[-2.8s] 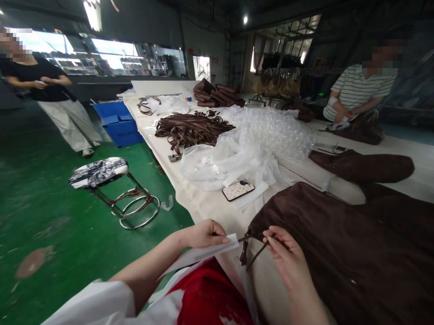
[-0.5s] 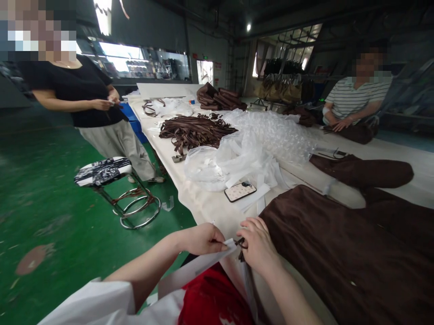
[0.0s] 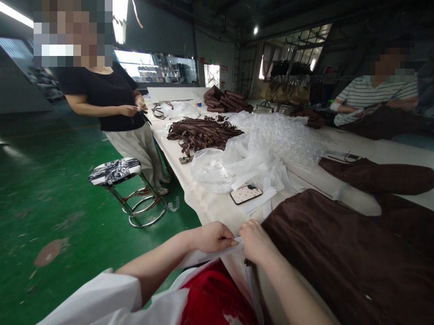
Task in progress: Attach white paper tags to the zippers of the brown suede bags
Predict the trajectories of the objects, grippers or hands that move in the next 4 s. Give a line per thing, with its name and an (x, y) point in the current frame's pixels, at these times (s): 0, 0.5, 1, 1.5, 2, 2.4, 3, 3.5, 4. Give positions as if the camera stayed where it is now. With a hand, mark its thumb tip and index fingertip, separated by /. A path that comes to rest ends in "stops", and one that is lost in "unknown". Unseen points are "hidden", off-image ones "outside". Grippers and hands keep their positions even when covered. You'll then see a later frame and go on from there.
white paper strip: (209, 257) (209, 258) (218, 248) (224, 259) (228, 264) (229, 263) (231, 263) (259, 242) (263, 246)
left hand: (238, 246)/(224, 252) (236, 240)/(220, 244) (247, 237)/(235, 243) (256, 248)/(247, 255) (260, 241)/(257, 247) (257, 245)/(256, 246) (258, 242)/(256, 241) (262, 257)/(261, 254) (264, 251)/(260, 250)
right hand: (244, 241)/(239, 244) (250, 238)/(242, 231) (265, 246)/(257, 232) (265, 255)/(256, 245) (268, 252)/(263, 248) (264, 246)/(260, 251) (261, 241)/(260, 252) (265, 241)/(268, 258) (270, 239)/(274, 258)

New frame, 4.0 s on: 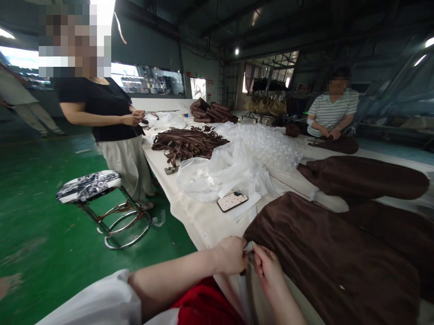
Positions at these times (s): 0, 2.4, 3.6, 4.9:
brown suede bag: (332, 260) (332, 260) (328, 261) (323, 261)
white paper strip: (248, 250) (216, 266) (220, 285) (205, 268)
left hand: (249, 255)/(246, 255) (244, 250)/(242, 262) (242, 265)/(238, 269) (243, 277)/(243, 283)

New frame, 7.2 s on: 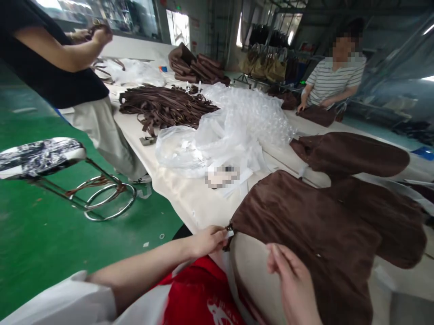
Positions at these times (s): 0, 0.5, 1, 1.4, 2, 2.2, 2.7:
brown suede bag: (309, 233) (302, 227) (306, 230) stops
white paper strip: (203, 257) (220, 254) (221, 255) (208, 263) (184, 237) (183, 237) (226, 268)
left hand: (231, 232)/(225, 247) (227, 234)/(225, 247) (233, 229)/(226, 245) (231, 246)/(231, 255) (225, 249)/(225, 248) (223, 255)/(225, 251) (227, 241)/(225, 253)

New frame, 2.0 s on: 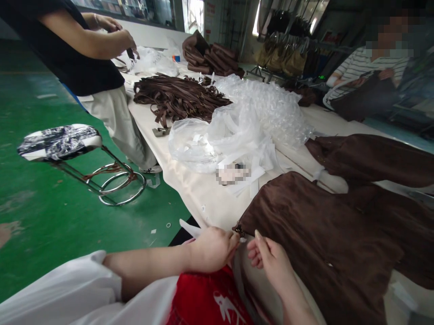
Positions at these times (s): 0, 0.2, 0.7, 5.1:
brown suede bag: (322, 239) (322, 240) (321, 240) (299, 218)
white paper strip: (195, 231) (194, 231) (236, 266) hidden
right hand: (256, 233)/(249, 250) (247, 230)/(247, 254) (241, 243)/(237, 253) (319, 250)/(311, 255)

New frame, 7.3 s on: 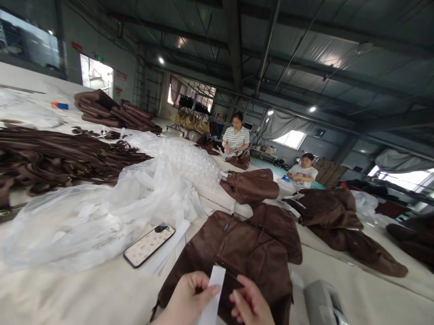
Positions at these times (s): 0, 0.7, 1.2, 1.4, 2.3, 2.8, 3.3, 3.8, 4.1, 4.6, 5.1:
brown suede bag: (234, 262) (237, 275) (240, 271) stops
white paper strip: (212, 296) (152, 292) outside outside outside outside outside outside outside outside outside
left hand: (221, 288)/(207, 300) (179, 254)/(171, 271) (190, 312)/outside (190, 319)/outside outside outside outside outside outside outside (231, 312)/outside
right hand: (240, 285)/(243, 273) (232, 279)/(228, 287) (222, 316)/outside outside (240, 303)/(242, 297) (241, 305)/(243, 298) (237, 306)/(239, 299) (238, 306)/(238, 301) (236, 308)/(236, 304) (232, 315)/(222, 305) unknown

